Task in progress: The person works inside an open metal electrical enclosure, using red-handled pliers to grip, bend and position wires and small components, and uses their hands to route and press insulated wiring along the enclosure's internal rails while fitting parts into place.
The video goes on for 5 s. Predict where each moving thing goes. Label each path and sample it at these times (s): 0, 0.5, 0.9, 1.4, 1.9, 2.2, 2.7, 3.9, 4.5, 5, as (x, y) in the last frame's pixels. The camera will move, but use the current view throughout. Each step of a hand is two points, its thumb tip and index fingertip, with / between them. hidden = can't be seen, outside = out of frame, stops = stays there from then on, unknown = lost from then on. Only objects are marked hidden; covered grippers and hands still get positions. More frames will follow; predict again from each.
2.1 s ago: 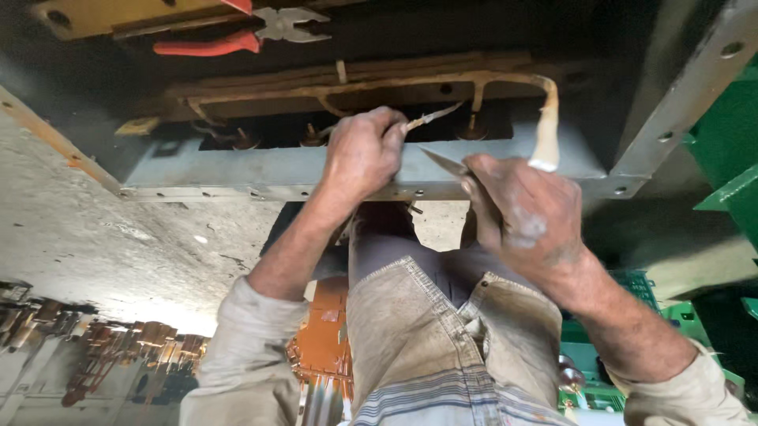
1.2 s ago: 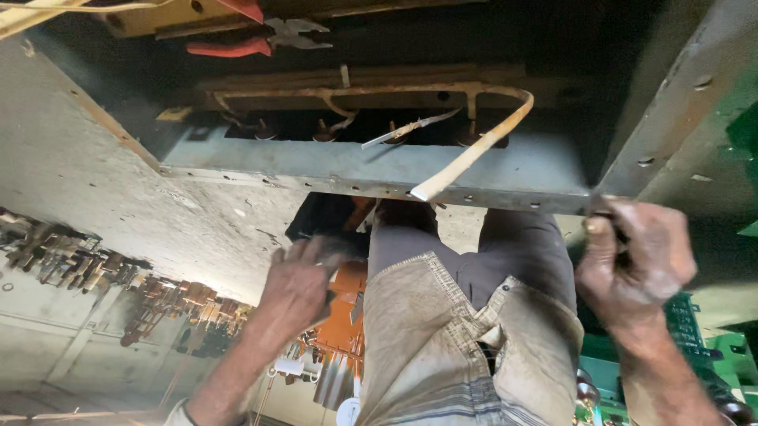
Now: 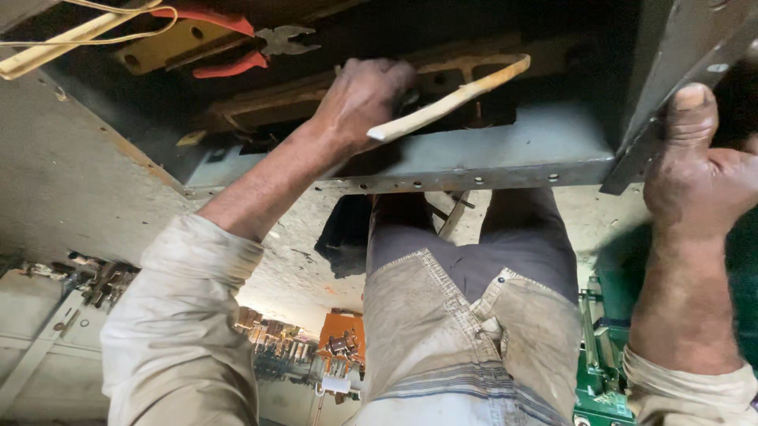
red-handled pliers: (251, 45) (251, 45) (251, 45) (251, 45) (251, 45) (251, 45) (276, 37) (269, 155) (317, 79) (333, 80)
short lead with bare silver tip: (415, 116) (404, 122) (395, 131) (406, 127) (410, 128) (415, 119) (418, 127) (418, 127) (424, 120) (435, 122)
left hand: (405, 96)/(403, 84) (308, 289)/(326, 269) (388, 161)/(384, 112) (406, 146)/(405, 82) (405, 143)/(414, 92) (407, 143)/(420, 104) (278, 78)/(282, 18) (366, 171)/(384, 186) (355, 92)/(391, 90) (371, 110)/(394, 105)
right hand: (679, 113)/(693, 86) (453, 154)/(460, 119) (424, 126)/(434, 104) (427, 135)/(435, 100) (428, 132)/(442, 130) (409, 152)/(419, 144) (444, 277)/(449, 247) (311, 139)/(314, 129) (339, 31)/(340, 48) (311, 10)/(320, 33)

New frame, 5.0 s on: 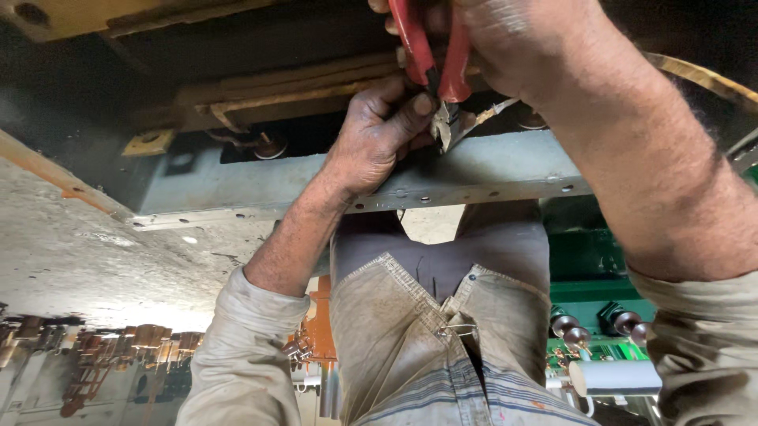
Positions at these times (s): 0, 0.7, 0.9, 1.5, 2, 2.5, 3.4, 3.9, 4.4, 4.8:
red-handled pliers: (436, 65) (432, 78) (464, 61) (529, 46) (508, 67) (485, 49) (414, 47) (424, 40) (443, 3) (495, 54)
left hand: (424, 102)/(438, 95) (441, 116)/(455, 61) (504, 100)/(493, 105) (522, 119)/(529, 88) (507, 132)/(521, 71) (518, 116)/(492, 51) (453, 126)/(481, 100) (476, 134)/(483, 119) (487, 129)/(487, 110) (499, 141)/(505, 94)
right hand: outside (413, 40)/outside (474, 35)/(415, 10) outside outside outside (419, 16)/outside (411, 42)/outside (421, 14)/outside outside

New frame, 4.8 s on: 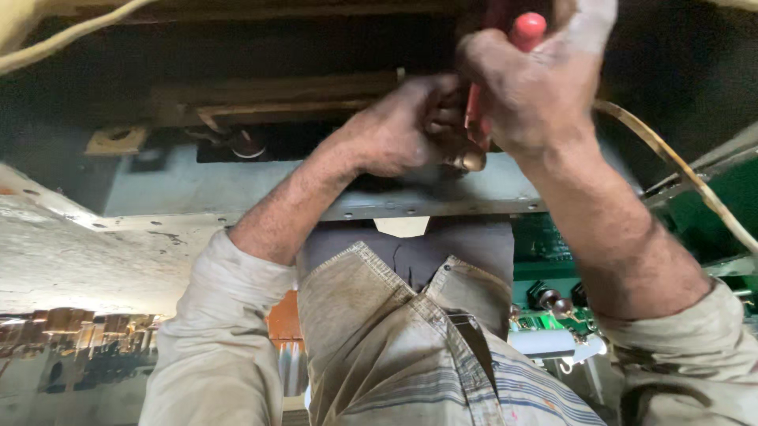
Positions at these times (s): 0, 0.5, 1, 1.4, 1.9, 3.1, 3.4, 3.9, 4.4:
red-handled pliers: (491, 95) (497, 90) (508, 77) (512, 111) (599, 206) (529, 162) (520, 165) (508, 171) (533, 169)
left hand: (480, 162)/(488, 119) (519, 146)/(493, 91) (524, 156)/(499, 93) (455, 166)/(450, 148) (505, 192)/(520, 124) (390, 122)/(390, 116) (390, 116)/(392, 113) (397, 110)/(400, 110) (415, 152)/(408, 142)
right hand: (477, 24)/outside (522, 59)/(498, 26) (491, 97)/outside (547, 164)/(538, 8) (578, 258)/(585, 185) (504, 182)/(538, 136) (491, 188)/(526, 147) (472, 188)/(538, 135) (509, 149)/(523, 134)

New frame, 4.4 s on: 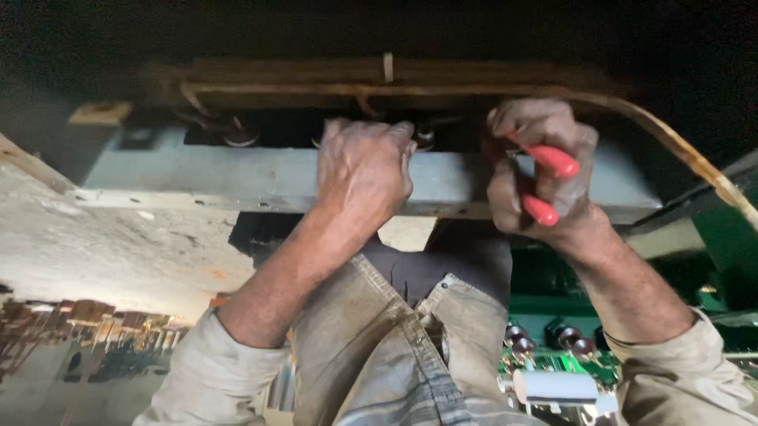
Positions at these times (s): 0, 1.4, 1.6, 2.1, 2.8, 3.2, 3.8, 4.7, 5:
red-handled pliers: (533, 172) (516, 172) (509, 173) (475, 184) (525, 170) (496, 177) (505, 163) (507, 187) (511, 164)
left hand: (413, 154)/(407, 145) (462, 246)/(423, 132) (450, 235)/(424, 131) (422, 222)/(416, 130) (436, 224)/(417, 131) (420, 227)/(421, 148) (424, 218)/(404, 175) (430, 212)/(413, 151) (432, 216)/(415, 151)
right hand: (509, 151)/(520, 130) (497, 186)/(532, 140) (471, 193)/(502, 162) (449, 161)/(464, 148) (504, 206)/(610, 117) (473, 219)/(517, 161) (483, 188)/(525, 123) (482, 211)/(543, 140) (477, 170)/(503, 143)

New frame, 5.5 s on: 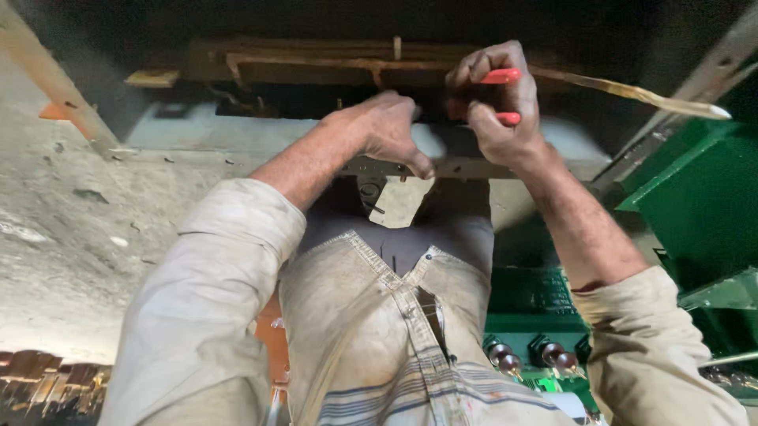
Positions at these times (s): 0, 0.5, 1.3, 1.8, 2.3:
red-handled pliers: (491, 95) (587, 247) outside hidden hidden
long paper-wrapped flat lead: (634, 92) (634, 92) (592, 66) (505, 31) (478, 26)
left hand: (425, 180)/(400, 138) (412, 181)/(404, 88) (705, 183)/(724, 156) (493, 66)/(478, 61) (451, 56)/(436, 63)
right hand: (481, 106)/(484, 75) (592, 285)/(646, 263) (740, 316)/outside unknown

